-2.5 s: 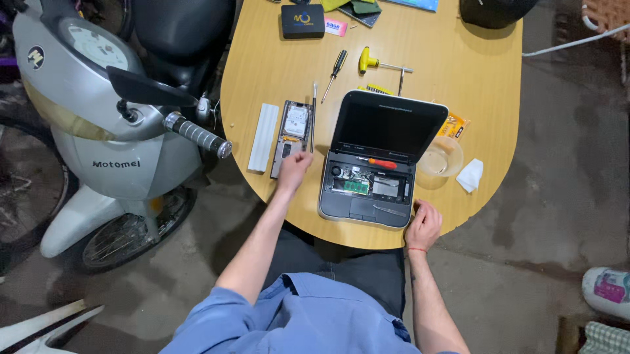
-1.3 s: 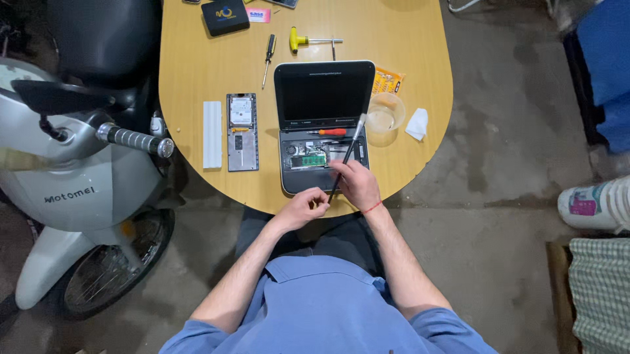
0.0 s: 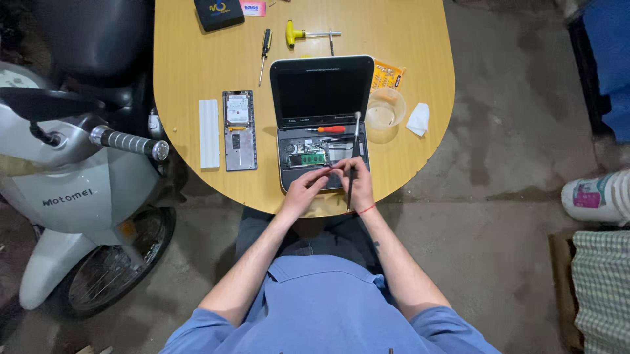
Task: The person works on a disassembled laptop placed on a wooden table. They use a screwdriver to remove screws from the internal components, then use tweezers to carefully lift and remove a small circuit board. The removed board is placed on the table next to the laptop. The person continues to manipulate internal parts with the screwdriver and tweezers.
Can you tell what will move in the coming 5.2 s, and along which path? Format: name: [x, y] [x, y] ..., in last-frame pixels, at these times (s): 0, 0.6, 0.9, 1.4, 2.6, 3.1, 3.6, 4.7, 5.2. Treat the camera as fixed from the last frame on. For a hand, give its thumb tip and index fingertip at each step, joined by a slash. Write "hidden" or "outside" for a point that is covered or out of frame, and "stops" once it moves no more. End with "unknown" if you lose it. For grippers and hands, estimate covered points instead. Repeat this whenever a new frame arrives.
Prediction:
long black-handled brush: [353, 161] [343, 158] [369, 166] [371, 171] [368, 172] [368, 171] [366, 172] [358, 165] [356, 159]
metal tweezers: [330, 170] [297, 169] [286, 168] [290, 168] [294, 169] [294, 167] stops
left hand: [327, 178]/[328, 170] [295, 166]/[299, 166] [281, 171]/[286, 168] [286, 169]/[288, 168] [290, 170]/[294, 169] [288, 168]/[291, 168] [291, 167]/[294, 166] [285, 167]/[288, 164] [284, 168]/[288, 165]
right hand: [333, 168]/[345, 173] [334, 165]/[330, 163] [371, 162]/[361, 151] [369, 164]/[358, 155] [366, 165]/[358, 160] [366, 165]/[358, 161] [364, 166]/[356, 164] [352, 164]/[351, 160] [351, 158]/[351, 153]

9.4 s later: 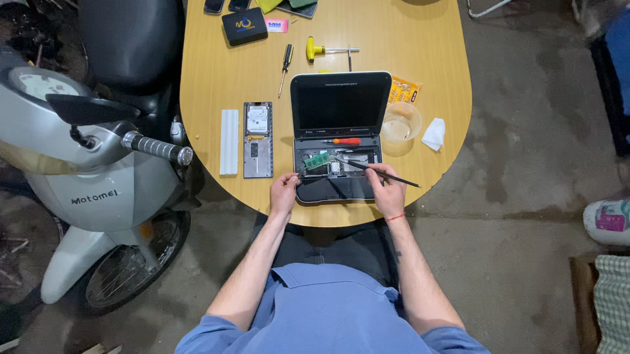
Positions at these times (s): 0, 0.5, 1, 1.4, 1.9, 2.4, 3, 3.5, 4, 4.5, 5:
long black-handled brush: [377, 172] [372, 172] [365, 176] [379, 173] [379, 173] [378, 174] [376, 176] [374, 177] [363, 181] [366, 179] [369, 174]
green RAM circuit board: [317, 160] [318, 162] [317, 161] [316, 161] [313, 165] [317, 179] [321, 177] [319, 174] stops
right hand: [368, 170]/[367, 166] [360, 170]/[360, 165] [356, 175]/[356, 170] [372, 171]/[372, 166] [372, 172]/[372, 167] [371, 172]/[372, 168] [369, 174]/[370, 169] [367, 177]/[367, 172] [357, 180]/[356, 177] [360, 179]/[359, 176] [364, 172]/[363, 169]

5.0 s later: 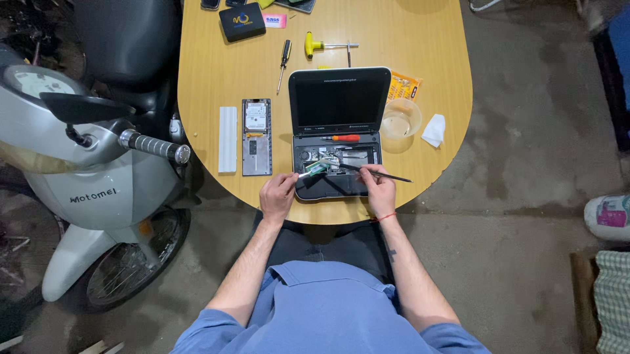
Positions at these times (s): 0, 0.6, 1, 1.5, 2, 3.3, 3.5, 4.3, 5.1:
long black-handled brush: [368, 171] [378, 167] [375, 171] [371, 173] [374, 170] [392, 161] [395, 161] [388, 155] [387, 161]
green RAM circuit board: [316, 169] [317, 164] [318, 161] [319, 160] [319, 160] [308, 156] [307, 154] [313, 155] [314, 154]
right hand: [363, 169]/[362, 165] [371, 163]/[370, 160] [365, 169]/[364, 164] [361, 172]/[360, 167] [364, 168]/[364, 163] [390, 159]/[390, 155] [393, 160]/[391, 156] [391, 169]/[396, 163] [388, 174]/[391, 170]

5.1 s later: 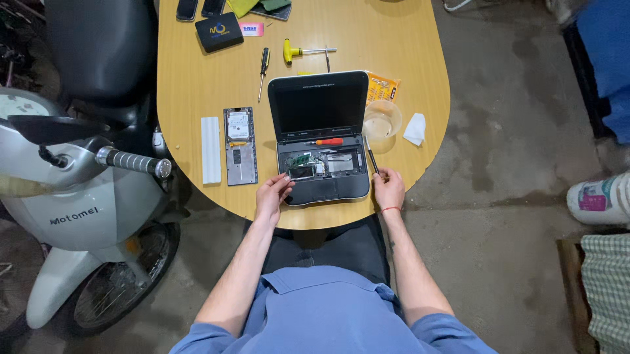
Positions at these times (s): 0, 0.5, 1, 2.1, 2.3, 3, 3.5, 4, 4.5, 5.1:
metal tweezers: [288, 172] [290, 172] [275, 169] [238, 170] [241, 170] [231, 166] [222, 168] [266, 169] [314, 174] [364, 167]
green RAM circuit board: [300, 159] [302, 158] [285, 155] [242, 157] stops
left hand: [289, 178]/[286, 175] [291, 177]/[288, 174] [277, 175]/[274, 173] [238, 175]/[236, 174] [236, 172]/[233, 171] [232, 172]/[231, 174] [217, 167]/[221, 170] [263, 177]/[269, 174] [313, 177]/[316, 175] [285, 173]/[287, 166]
right hand: [374, 175]/[377, 171] [371, 170]/[375, 167] [349, 179]/[346, 175] [344, 172]/[340, 169] [343, 172]/[339, 169] [341, 171]/[338, 168] [341, 170]/[337, 168] [344, 169]/[340, 167] [314, 188]/[312, 183] [368, 173]/[367, 168]

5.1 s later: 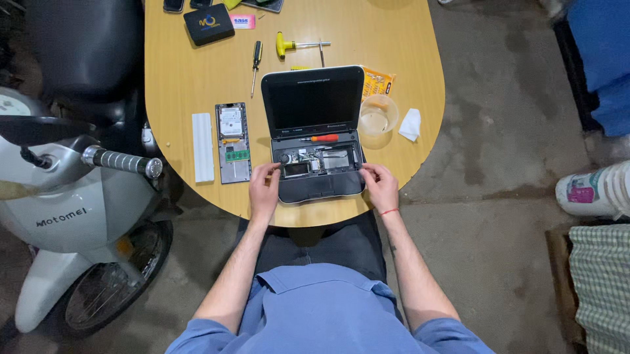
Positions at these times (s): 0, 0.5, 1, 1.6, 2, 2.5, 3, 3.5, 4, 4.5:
metal tweezers: [358, 165] [358, 150] [354, 158] [345, 148] [326, 142] [321, 140] [327, 137] stops
red-handled screwdriver: [322, 138] [322, 138] [322, 138] [310, 141] [279, 157] [282, 158] [311, 170] [346, 163] stops
left hand: [278, 172]/[280, 166] [277, 177]/[271, 166] [309, 151]/[311, 147] [304, 145]/[305, 140] [274, 165]/[275, 160] [277, 168]/[277, 161] [303, 174]/[305, 169] [282, 174]/[279, 163] [274, 172]/[272, 162] [275, 174]/[272, 160]
right hand: [362, 171]/[361, 166] [361, 151]/[361, 147] [360, 163]/[358, 159] [355, 154]/[354, 149] [338, 137]/[333, 138] [339, 141]/[332, 139] [314, 177]/[314, 160] [345, 165]/[352, 157] [348, 167]/[351, 159] [350, 166]/[351, 160]

